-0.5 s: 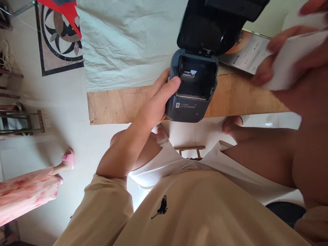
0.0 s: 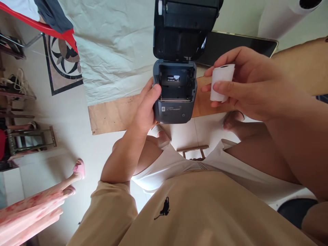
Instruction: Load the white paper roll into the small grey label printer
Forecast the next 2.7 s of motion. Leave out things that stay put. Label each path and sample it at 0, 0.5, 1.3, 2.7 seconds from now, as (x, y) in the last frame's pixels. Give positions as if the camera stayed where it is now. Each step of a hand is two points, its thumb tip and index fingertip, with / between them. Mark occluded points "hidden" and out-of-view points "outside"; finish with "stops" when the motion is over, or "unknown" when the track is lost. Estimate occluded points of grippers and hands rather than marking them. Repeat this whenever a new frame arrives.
thick white paper roll: (222, 83) (204, 86) (174, 91) (176, 108)
left hand: (149, 81)/(169, 81) (149, 79)/(168, 84) (165, 99)/(160, 69) (165, 88)/(168, 82)

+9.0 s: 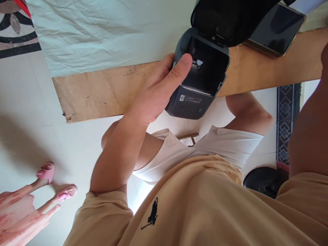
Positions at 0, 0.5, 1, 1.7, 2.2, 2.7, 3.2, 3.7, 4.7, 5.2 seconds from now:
thin white paper roll: hidden hidden hidden (253, 76) (259, 80) (217, 60) (199, 80) (198, 97) (195, 94) (194, 93)
left hand: (203, 40)/(189, 74) (203, 38)/(192, 71) (199, 41)/(191, 71) (201, 42)/(193, 71) (196, 45)/(194, 71) (202, 47)/(195, 72) (194, 83)/(195, 43) (189, 97)/(189, 42) (181, 42)/(189, 59) (179, 37)/(186, 67)

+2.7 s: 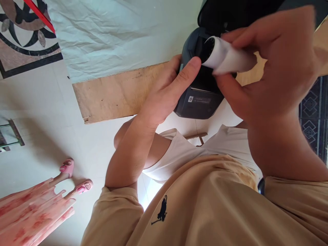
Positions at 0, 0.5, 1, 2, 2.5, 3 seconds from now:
small grey label printer: (202, 79) (205, 76) (209, 70) (206, 70) (206, 69) (207, 73)
thin white paper roll: (228, 56) (209, 78) (207, 96) (204, 93) (203, 92) (212, 71)
left hand: (212, 44)/(205, 71) (203, 82)/(205, 41) (198, 96)/(198, 40) (189, 41)/(199, 57) (188, 36)/(195, 66) (209, 41)/(198, 63)
right hand: (222, 78)/(223, 48) (224, 96)/(216, 77) unknown

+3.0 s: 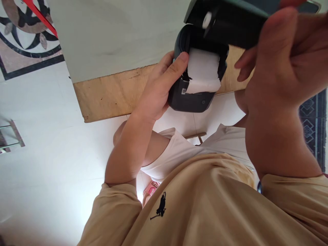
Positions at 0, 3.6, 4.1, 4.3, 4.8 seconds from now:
left hand: (199, 41)/(191, 61) (189, 51)/(193, 58) stops

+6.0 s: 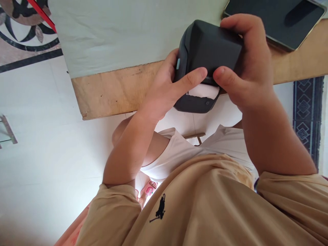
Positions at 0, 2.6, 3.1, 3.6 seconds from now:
left hand: (207, 62)/(196, 54) (195, 49)/(197, 61) (198, 45)/(197, 56) (198, 44)/(203, 53)

